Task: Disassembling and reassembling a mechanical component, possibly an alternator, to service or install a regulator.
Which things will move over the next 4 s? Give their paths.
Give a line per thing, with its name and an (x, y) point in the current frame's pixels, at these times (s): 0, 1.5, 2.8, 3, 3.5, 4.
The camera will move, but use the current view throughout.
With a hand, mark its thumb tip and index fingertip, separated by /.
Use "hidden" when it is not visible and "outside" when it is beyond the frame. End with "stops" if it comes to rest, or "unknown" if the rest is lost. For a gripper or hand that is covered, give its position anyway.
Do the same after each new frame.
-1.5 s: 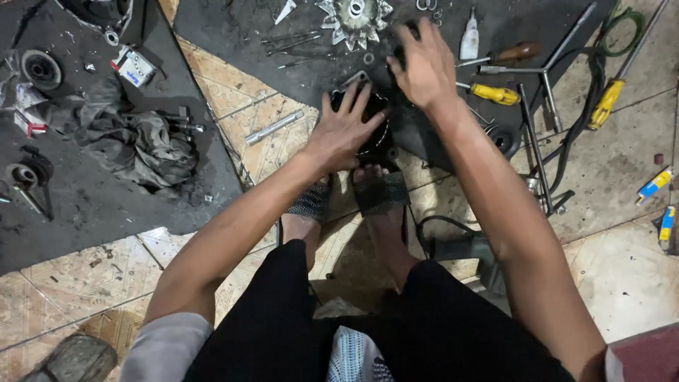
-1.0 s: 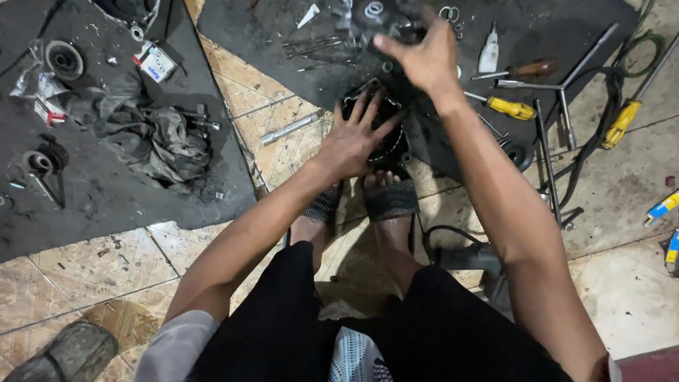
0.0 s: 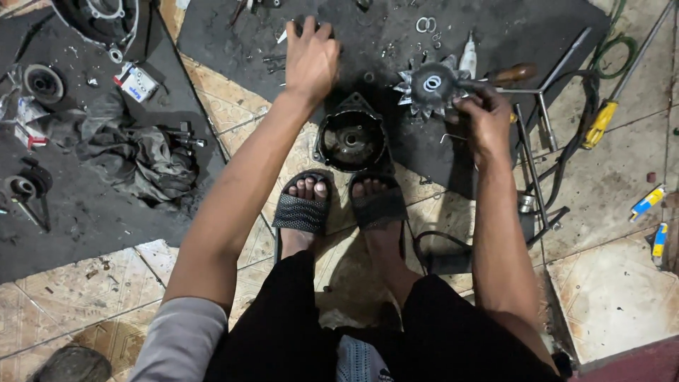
round alternator housing with black interior: (352, 138) (360, 113) (354, 104) stops
left hand: (333, 52)/(329, 55) (331, 109)/(332, 87) (328, 104)/(315, 91) stops
right hand: (461, 105)/(462, 86) (398, 70)/(400, 60) (370, 96)/(368, 89) (366, 96)/(367, 91) (359, 95)/(368, 93) (358, 97)/(367, 93)

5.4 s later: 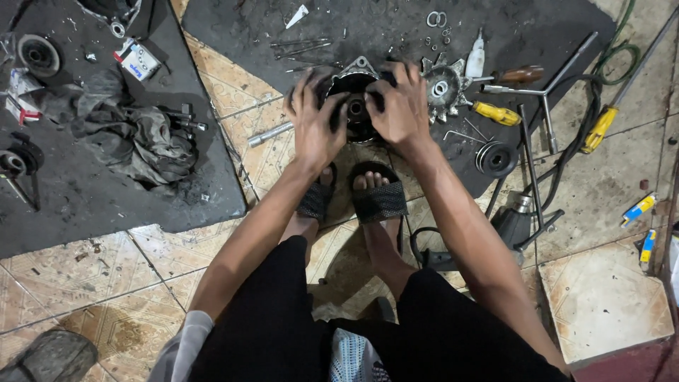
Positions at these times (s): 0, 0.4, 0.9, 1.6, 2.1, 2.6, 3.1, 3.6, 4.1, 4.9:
small metal screw: hidden hidden hidden hidden (372, 105) (379, 112) (410, 94) (395, 99) (363, 126) (368, 116)
left hand: (345, 110)/(347, 98) (352, 112)/(353, 102) (360, 109)/(363, 99) (362, 109)/(362, 102) (371, 110)/(368, 107) (377, 116)/(374, 112) (364, 100)/(361, 96) (364, 94)/(361, 94) (356, 125)/(354, 125) (369, 126)/(364, 117)
right hand: (369, 98)/(372, 92) (373, 98)/(374, 94) (375, 100)/(376, 94) (377, 99)/(375, 93) (378, 106)/(378, 99) (385, 109)/(383, 108) (417, 98)/(414, 93) (401, 103)/(402, 98) (371, 128)/(368, 124) (371, 117)/(375, 114)

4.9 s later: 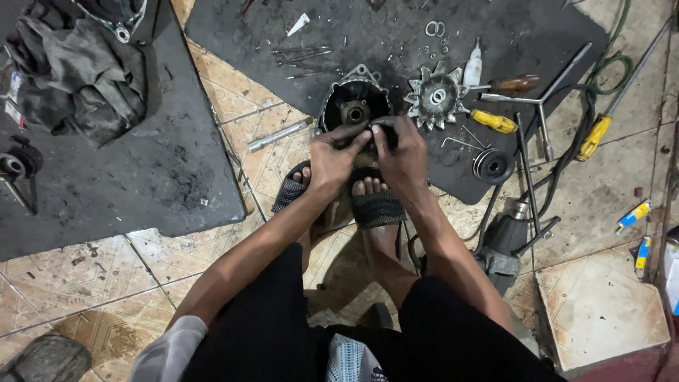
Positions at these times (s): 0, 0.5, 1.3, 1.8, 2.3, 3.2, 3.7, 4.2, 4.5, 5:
round alternator housing with black interior: (356, 109) (356, 109) (356, 109) (366, 104) (371, 101) (365, 88) (359, 71) (366, 79) (366, 87) (366, 88)
short yellow-handled screwdriver: (487, 119) (487, 119) (487, 119) (487, 119) (482, 110) hidden hidden (553, 115) stops
long yellow-handled screwdriver: hidden hidden hidden hidden hidden outside outside outside (458, 56) (440, 60)
small metal screw: (370, 126) (376, 103) hidden hidden hidden hidden hidden hidden hidden hidden
left hand: (371, 136)/(366, 127) (374, 112)/(371, 105) (359, 106)/(365, 99) (369, 104)/(365, 99) (370, 102)/(367, 95) (367, 100)/(364, 86) (370, 88)/(368, 82) stops
right hand: (374, 127)/(378, 124) (375, 107)/(384, 105) (376, 99)/(380, 94) (374, 104)/(377, 101) (477, 125)/(506, 100) outside unknown

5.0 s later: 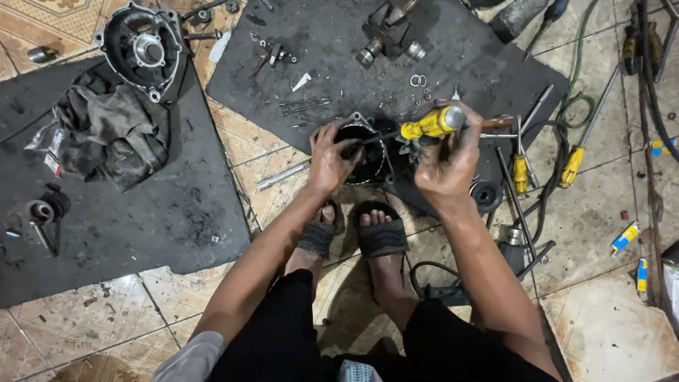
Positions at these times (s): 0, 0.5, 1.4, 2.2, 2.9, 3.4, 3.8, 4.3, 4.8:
round alternator housing with black interior: (359, 153) (358, 150) (366, 149) (364, 149) (366, 142) (363, 140) (363, 138) (365, 136) (362, 133)
long yellow-handled screwdriver: (416, 129) (402, 141) (395, 136) (394, 123) (382, 117) (387, 118) (383, 114) (383, 110) (389, 117)
left hand: (363, 149)/(361, 143) (362, 148)/(361, 143) (381, 145)/(375, 122) (376, 133)/(378, 113) (354, 127)/(372, 103) (372, 119)/(373, 81) (364, 116)/(371, 79) (357, 117)/(371, 81) (357, 121)/(371, 109)
right hand: (420, 134)/(442, 104) (407, 149)/(416, 120) (392, 116)/(432, 101) (390, 102)/(428, 96) (388, 110)/(395, 85) (364, 98)/(427, 112) (378, 113)/(412, 70) (406, 119)/(403, 93) (397, 119)/(413, 104)

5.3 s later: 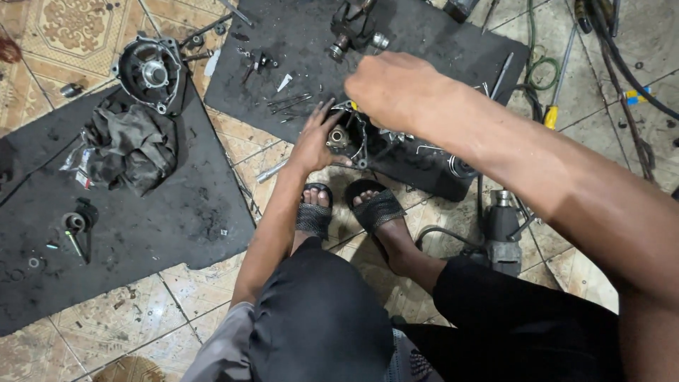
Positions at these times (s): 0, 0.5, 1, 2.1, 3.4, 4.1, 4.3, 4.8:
long yellow-handled screwdriver: (355, 106) (355, 104) (452, 44) (408, 50) (408, 51) (384, 62) (377, 67) (335, 97)
left hand: (346, 165)/(343, 109) (347, 164)/(337, 107) (355, 107)/(349, 99) (332, 125)/(326, 115) (333, 131)/(327, 121) (329, 132)/(328, 124) (329, 134)/(328, 125) (328, 149)/(329, 142)
right hand: (376, 102)/(377, 101) (382, 105)/(382, 92) (483, 38)/(482, 11) (422, 38)/outside (433, 39)/(441, 4) (418, 53)/(404, 28) (403, 56)/(394, 24) (340, 102)/(340, 88)

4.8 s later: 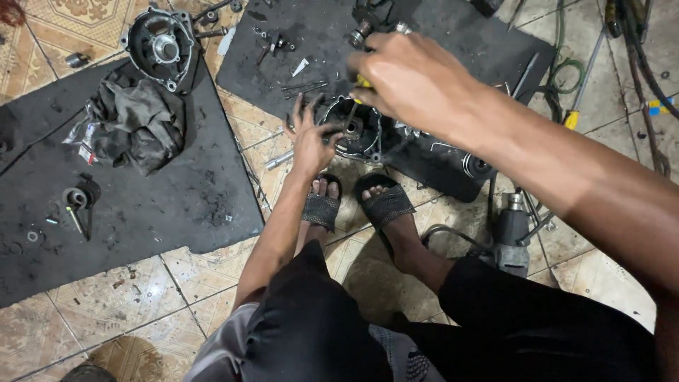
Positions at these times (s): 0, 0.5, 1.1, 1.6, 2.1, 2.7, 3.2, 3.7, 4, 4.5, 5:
round alternator housing with black interior: (353, 128) (355, 130) (351, 136) stops
long yellow-handled screwdriver: (362, 85) (349, 112) hidden hidden hidden hidden hidden hidden hidden hidden hidden
left hand: (343, 138)/(344, 132) (342, 143)/(343, 135) (343, 136)/(339, 128) (333, 139)/(336, 125) (351, 135)/(343, 122) (350, 141)/(344, 124) (348, 140)/(345, 129) (348, 152)/(340, 130) (341, 164)/(332, 115) stops
right hand: (366, 91)/(367, 76) (357, 98)/(354, 79) (330, 126)/(344, 93) (343, 119)/(331, 102) (360, 119)/(361, 107) (343, 128)/(357, 120) (345, 129)/(357, 119) (348, 127)/(348, 121) (353, 126)/(341, 118) (345, 114)/(356, 134) (351, 130)/(364, 139)

